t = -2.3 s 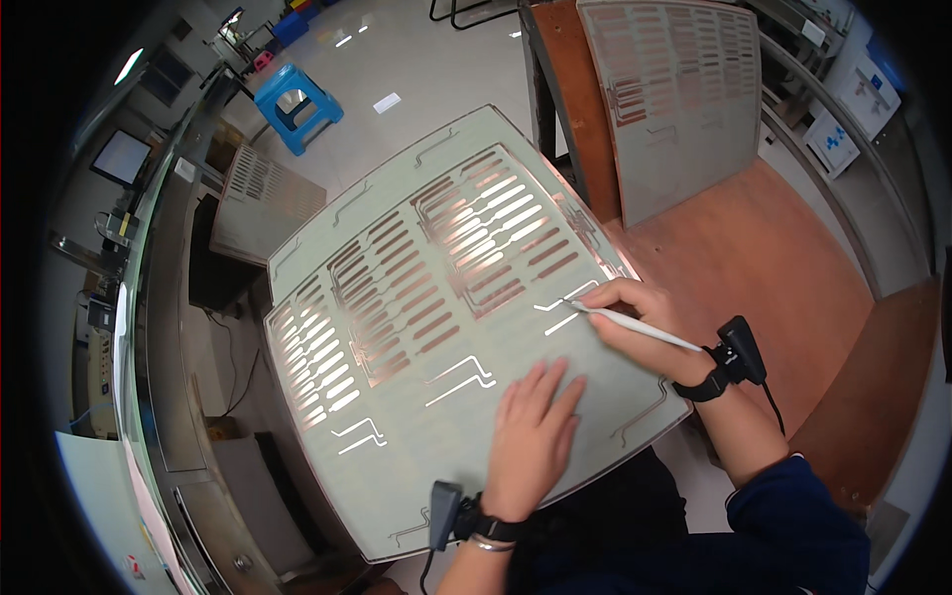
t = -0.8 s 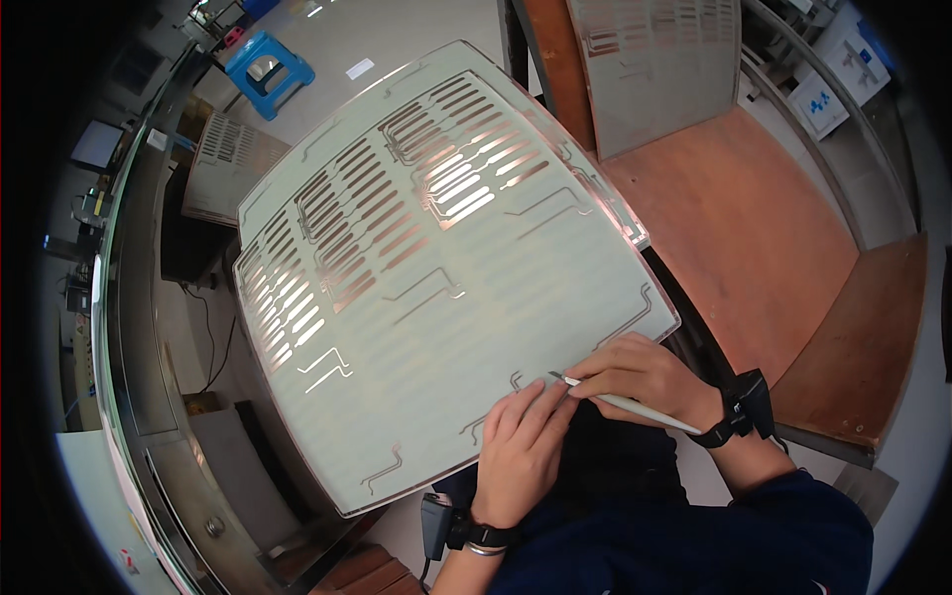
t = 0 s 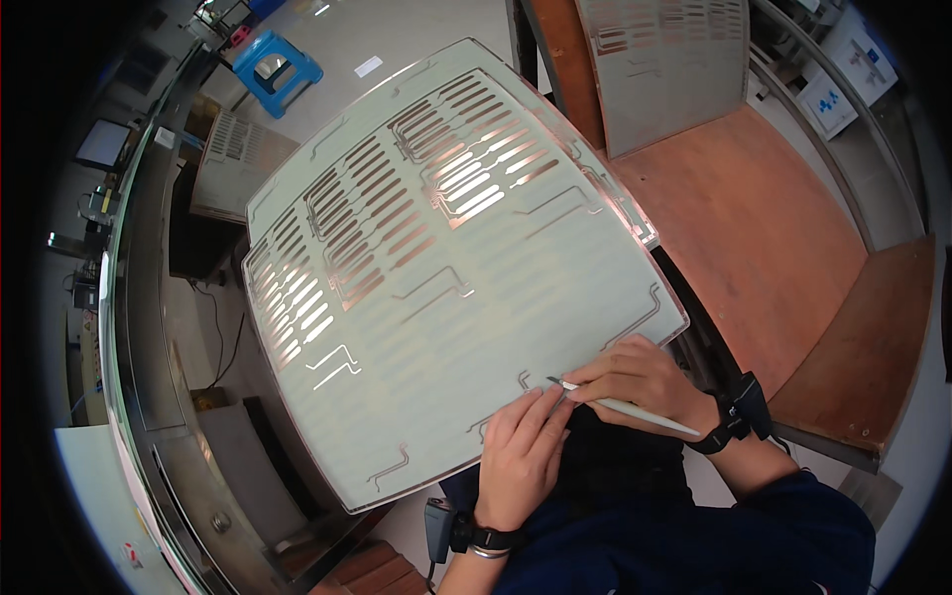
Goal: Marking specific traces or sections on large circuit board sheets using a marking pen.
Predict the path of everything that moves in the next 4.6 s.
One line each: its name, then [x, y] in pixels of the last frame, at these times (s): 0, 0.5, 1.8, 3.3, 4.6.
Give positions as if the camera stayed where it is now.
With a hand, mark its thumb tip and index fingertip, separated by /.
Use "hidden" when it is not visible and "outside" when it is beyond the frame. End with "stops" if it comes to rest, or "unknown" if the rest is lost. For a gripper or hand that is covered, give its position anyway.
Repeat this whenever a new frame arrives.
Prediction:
white pen-shaped marking tool: [626, 408] [618, 406] [579, 421] [532, 444] [523, 443]
left hand: [559, 432]/[569, 400] [562, 432]/[571, 398] [521, 448]/[522, 421] [488, 461]/[484, 437] [480, 462]/[476, 438]
right hand: [593, 401]/[582, 396] [591, 400]/[575, 392] [550, 424]/[527, 417] [504, 444]/[481, 431] [492, 442]/[476, 434]

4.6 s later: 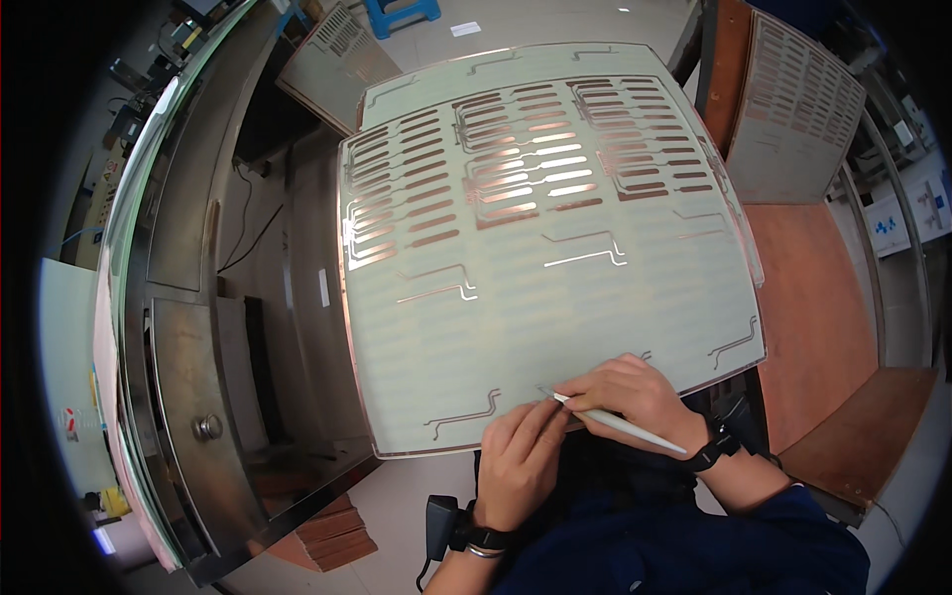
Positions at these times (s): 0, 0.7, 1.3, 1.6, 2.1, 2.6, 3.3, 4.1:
white pen-shaped marking tool: [616, 422] [606, 408] [603, 408] [601, 405] [655, 395] [631, 392] [624, 395] [598, 405]
left hand: [553, 434]/[566, 407] [543, 422]/[549, 395] [542, 421]/[549, 396] [542, 424]/[549, 399] [575, 432]/[591, 405] [571, 414]/[581, 386] [564, 425]/[574, 395] [533, 431]/[541, 399]
right hand: [579, 415]/[574, 403] [569, 401]/[564, 392] [565, 402]/[558, 387] [566, 400]/[560, 383] [618, 388]/[617, 373] [595, 388]/[591, 371] [584, 395]/[575, 374] [563, 406]/[550, 394]

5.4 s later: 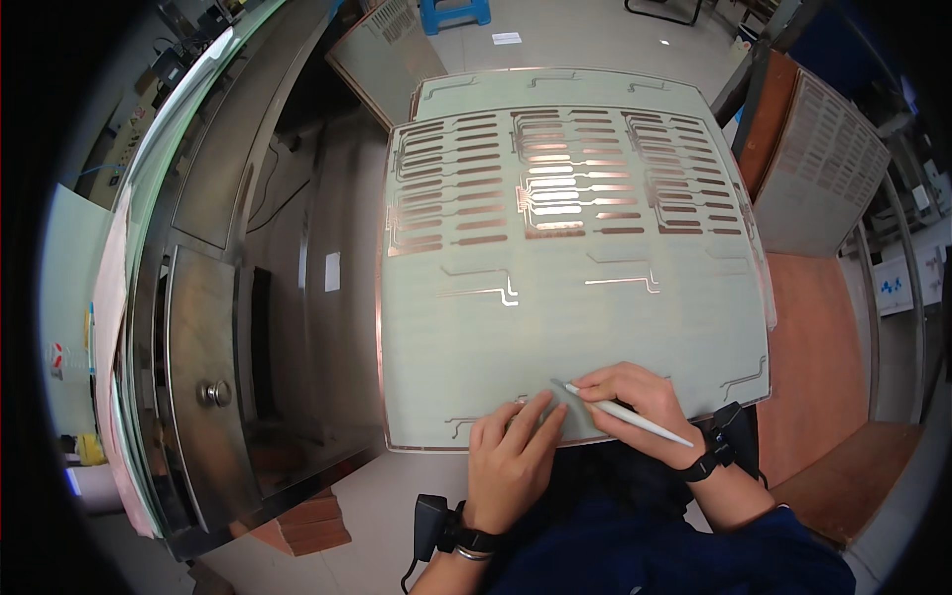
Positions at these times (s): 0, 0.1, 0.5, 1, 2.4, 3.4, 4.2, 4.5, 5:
pale green circuit board sheet with copper traces: [573, 256] [573, 256] [573, 256] [585, 273] [574, 268] [579, 269] [580, 269] [587, 257] [570, 256]
white pen-shaped marking tool: [626, 415] [626, 416] [633, 403] hidden [673, 424] [678, 425] [697, 390] [534, 518] [781, 367]
left hand: [550, 436]/[563, 408] [547, 436]/[560, 408] [373, 392]/[366, 373] [413, 430]/[433, 418] [420, 418]/[451, 417] [418, 420]/[452, 418] [416, 420]/[448, 416] [409, 412]/[439, 402] [403, 413]/[425, 400]
right hand: [593, 411]/[585, 393] [593, 414]/[583, 396] [595, 400]/[589, 385] [566, 431]/[550, 422] [616, 417]/[628, 415] [620, 413]/[632, 414] [679, 354]/[675, 331] [514, 506]/[489, 493] [783, 337]/[793, 314]

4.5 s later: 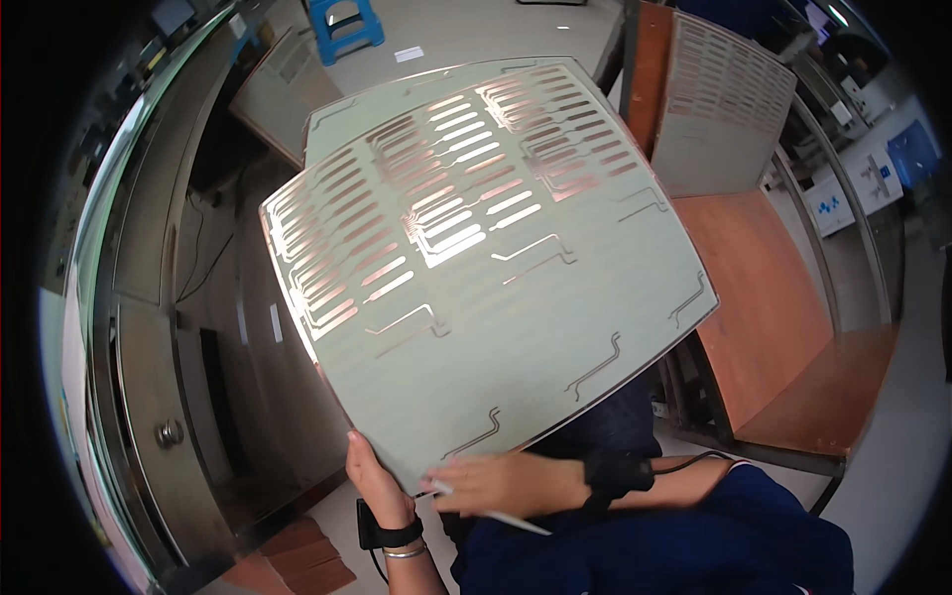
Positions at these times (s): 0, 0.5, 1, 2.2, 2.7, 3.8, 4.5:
white pen-shaped marking tool: [491, 512] [708, 302] [669, 281] [649, 361] [636, 328] [641, 323] [631, 298]
left hand: [347, 434]/[374, 420] [343, 438]/[363, 422] [337, 440]/[358, 428] stops
right hand: [469, 504]/[439, 496] [703, 272]/[707, 247] [646, 260]/[647, 227] [601, 352]/[613, 350] [588, 319]/[596, 314] [589, 309]/[597, 305] [588, 276]/[595, 274]

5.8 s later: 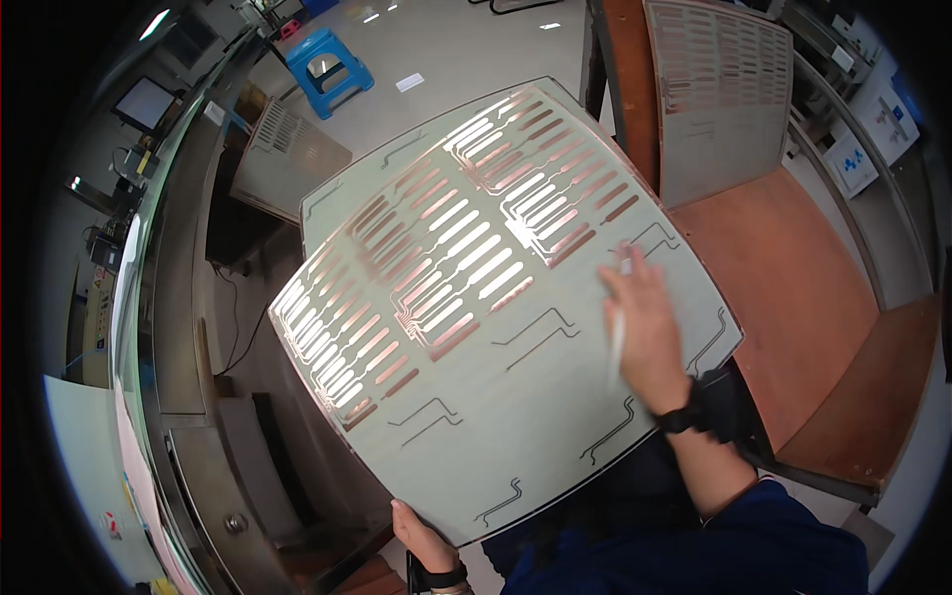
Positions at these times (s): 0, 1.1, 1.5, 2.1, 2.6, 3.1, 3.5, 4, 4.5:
pale green circuit board sheet with copper traces: [500, 309] [503, 312] [502, 310] [503, 309] [512, 302] [502, 298] [516, 302] [486, 330] [496, 319]
white pen-shaped marking tool: [617, 330] [635, 356] [626, 361] [630, 356] [699, 323] [746, 296] [735, 304] [720, 314] [688, 162]
left hand: [391, 501]/[410, 483] [388, 501]/[416, 483] [388, 501]/[411, 478] [389, 500]/[410, 477] [388, 495]/[406, 473] [382, 496]/[404, 474] [376, 501]/[405, 495] [379, 503]/[419, 509] [427, 477]/[446, 489]
right hand: [608, 303]/[601, 276] [584, 339]/[585, 329] [577, 343]/[581, 332] [579, 336]/[586, 331] [502, 430]/[471, 411] [743, 264]/[743, 244] [521, 452]/[491, 433] [701, 290]/[701, 257] [664, 147]/[660, 130]

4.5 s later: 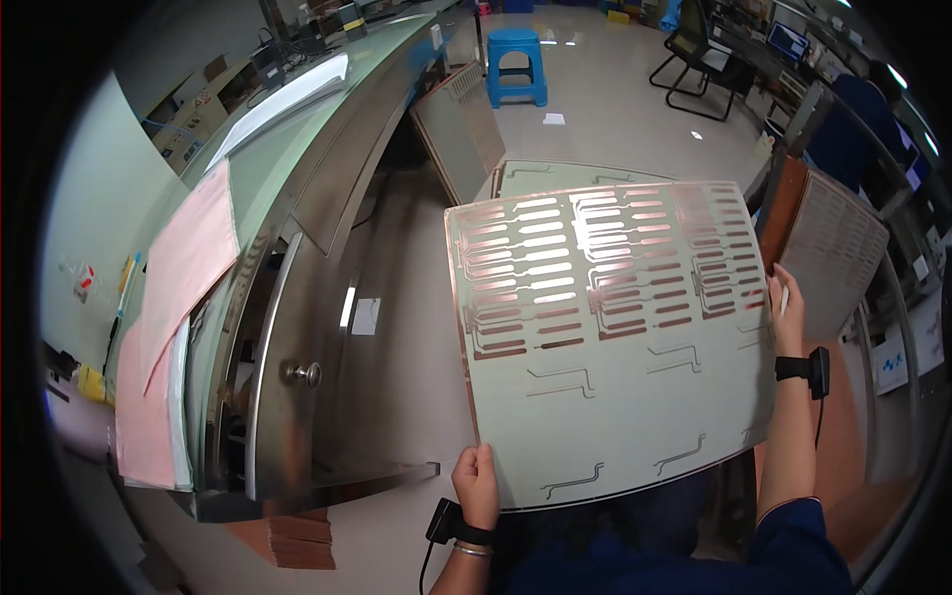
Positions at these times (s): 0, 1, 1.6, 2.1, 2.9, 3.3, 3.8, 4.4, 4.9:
pale green circuit board sheet with copper traces: [622, 339] [646, 371] [656, 368] [717, 325] [653, 336] [643, 347] stops
white pen-shaped marking tool: [784, 297] [828, 364] [832, 367] [830, 384] [826, 404] [833, 409] [700, 449] [688, 462] [686, 462]
left hand: [481, 445]/[489, 464] [466, 400]/[481, 409] [454, 389]/[468, 393] [472, 289]/[470, 271] [490, 340]/[510, 320] [503, 337]/[512, 316] [514, 378]/[493, 341] [550, 392]/[559, 360] [548, 390]/[558, 361]
right hand: [775, 280]/[775, 267] [816, 324]/[809, 330] [819, 326]/[810, 330] [871, 286]/[872, 262] [817, 369]/[804, 351] [832, 384]/[827, 369] [669, 435]/[665, 426] [659, 449]/[659, 434] [658, 446]/[659, 433]

